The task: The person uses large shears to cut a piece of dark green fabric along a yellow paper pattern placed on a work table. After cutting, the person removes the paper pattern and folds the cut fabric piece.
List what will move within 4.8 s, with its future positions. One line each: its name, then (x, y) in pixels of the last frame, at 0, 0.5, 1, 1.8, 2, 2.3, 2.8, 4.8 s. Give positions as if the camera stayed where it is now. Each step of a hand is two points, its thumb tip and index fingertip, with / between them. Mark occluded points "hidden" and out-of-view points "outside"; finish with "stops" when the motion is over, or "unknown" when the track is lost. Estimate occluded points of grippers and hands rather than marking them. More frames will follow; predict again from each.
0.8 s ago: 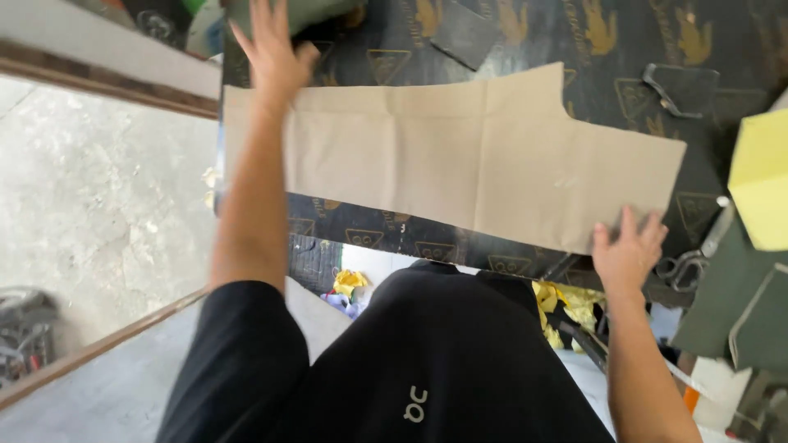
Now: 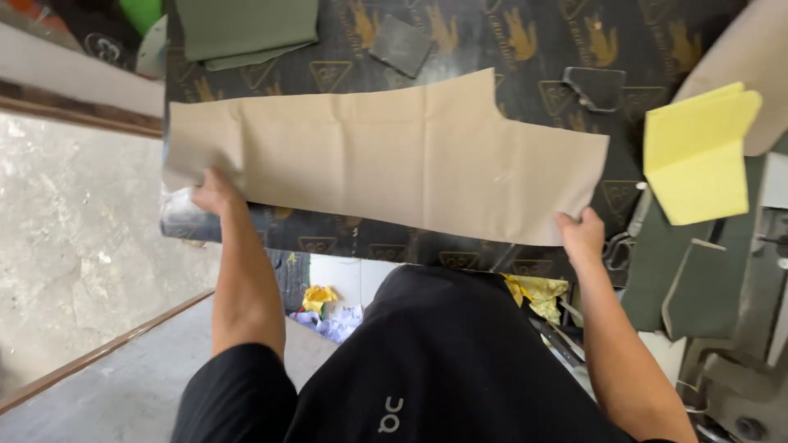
beige trouser-shaped fabric panel: (400, 158) (484, 168) (495, 172) outside outside (245, 22) stops
beige fabric remnant: (745, 68) (745, 68) (745, 68) (745, 68) (745, 68) (745, 68) (745, 68) (580, 96)
large dark green fabric piece: (689, 271) (689, 271) (689, 271) (689, 271) (689, 271) (689, 271) (689, 271) (645, 176)
yellow paper pattern: (698, 150) (698, 150) (698, 150) (698, 150) (698, 150) (698, 150) (685, 189) (729, 192)
large metal shears: (625, 242) (625, 242) (625, 242) (625, 242) (625, 242) (625, 242) (625, 242) (634, 223)
left hand: (218, 170)/(212, 176) (536, 231)/(535, 218) (419, 184)/(403, 177) outside outside (354, 125)/(358, 121) (774, 72)/outside (621, 75)/(580, 87)
right hand: (556, 215)/(574, 212) (605, 196)/(587, 206) (579, 208)/(586, 194) (500, 198)/(500, 174) (537, 221)/(536, 201) (668, 223)/(683, 213) (704, 237)/(696, 234) (637, 244)/(649, 231)

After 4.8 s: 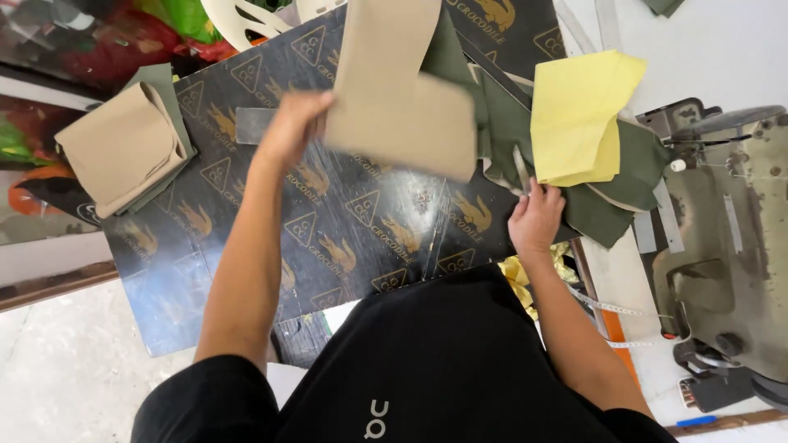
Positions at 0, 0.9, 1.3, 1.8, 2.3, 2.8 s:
beige fabric remnant: (394, 98) (328, 139) (308, 151) (308, 151) (304, 137) (295, 157)
large dark green fabric piece: (517, 129) (473, 106) (456, 97) stops
large metal shears: (523, 178) (495, 149) (520, 134) (379, 171) (413, 135) (412, 149)
right hand: (524, 200)/(532, 183) (494, 160)/(500, 144) (511, 147)/(520, 135) (361, 190)/(375, 157) (391, 157)/(413, 122) (403, 166)/(411, 139)

